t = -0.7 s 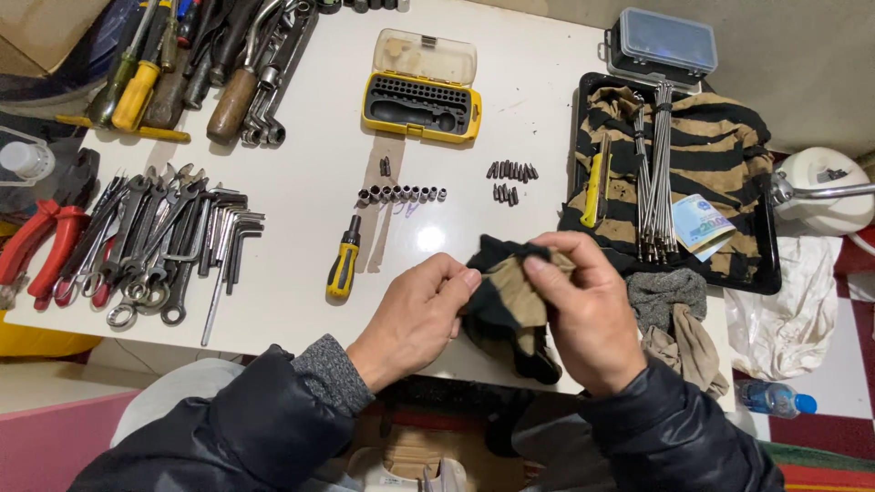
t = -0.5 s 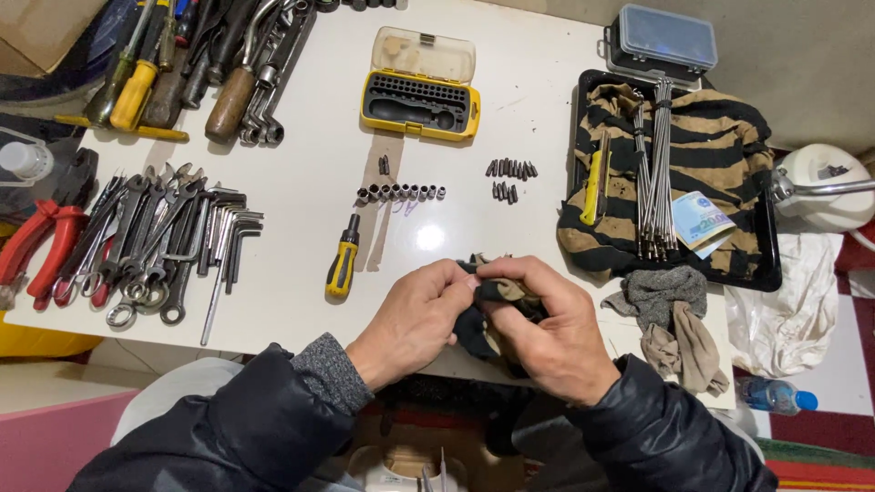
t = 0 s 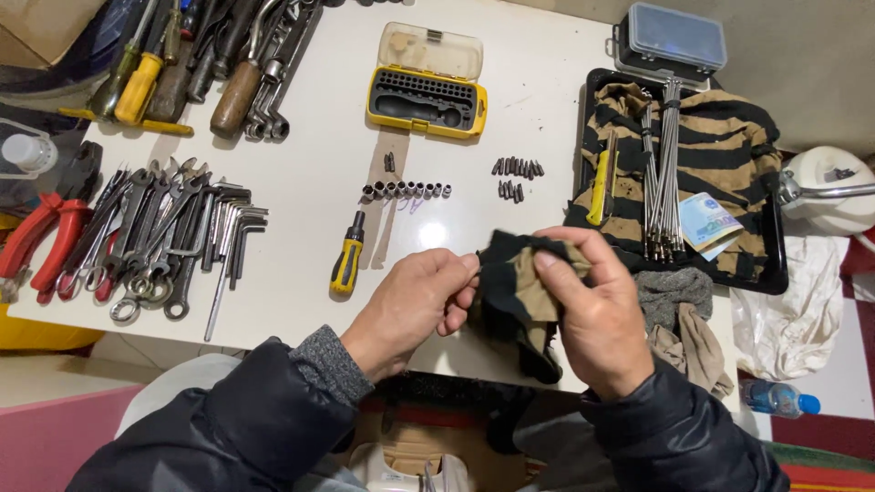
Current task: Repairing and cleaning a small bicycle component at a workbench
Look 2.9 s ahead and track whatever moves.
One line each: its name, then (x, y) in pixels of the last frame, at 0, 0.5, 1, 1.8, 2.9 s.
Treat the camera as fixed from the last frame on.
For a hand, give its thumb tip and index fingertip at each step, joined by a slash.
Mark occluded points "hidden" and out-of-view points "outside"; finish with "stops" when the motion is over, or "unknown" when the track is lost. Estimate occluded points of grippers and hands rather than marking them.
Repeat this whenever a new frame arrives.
black and tan striped cloth: (520, 294) (484, 291) (500, 294) (464, 276) (502, 266)
small metal bit: (480, 265) (470, 259) (461, 254) hidden hidden
left hand: (472, 259)/(478, 287) (467, 258)/(471, 262) (452, 251)/(466, 257) (460, 259)/(473, 249) (483, 247)/(493, 242)
right hand: (538, 263)/(535, 235) (469, 344)/(459, 295) (514, 276)/(503, 254) (480, 266)/(471, 235) (512, 251)/(499, 231)

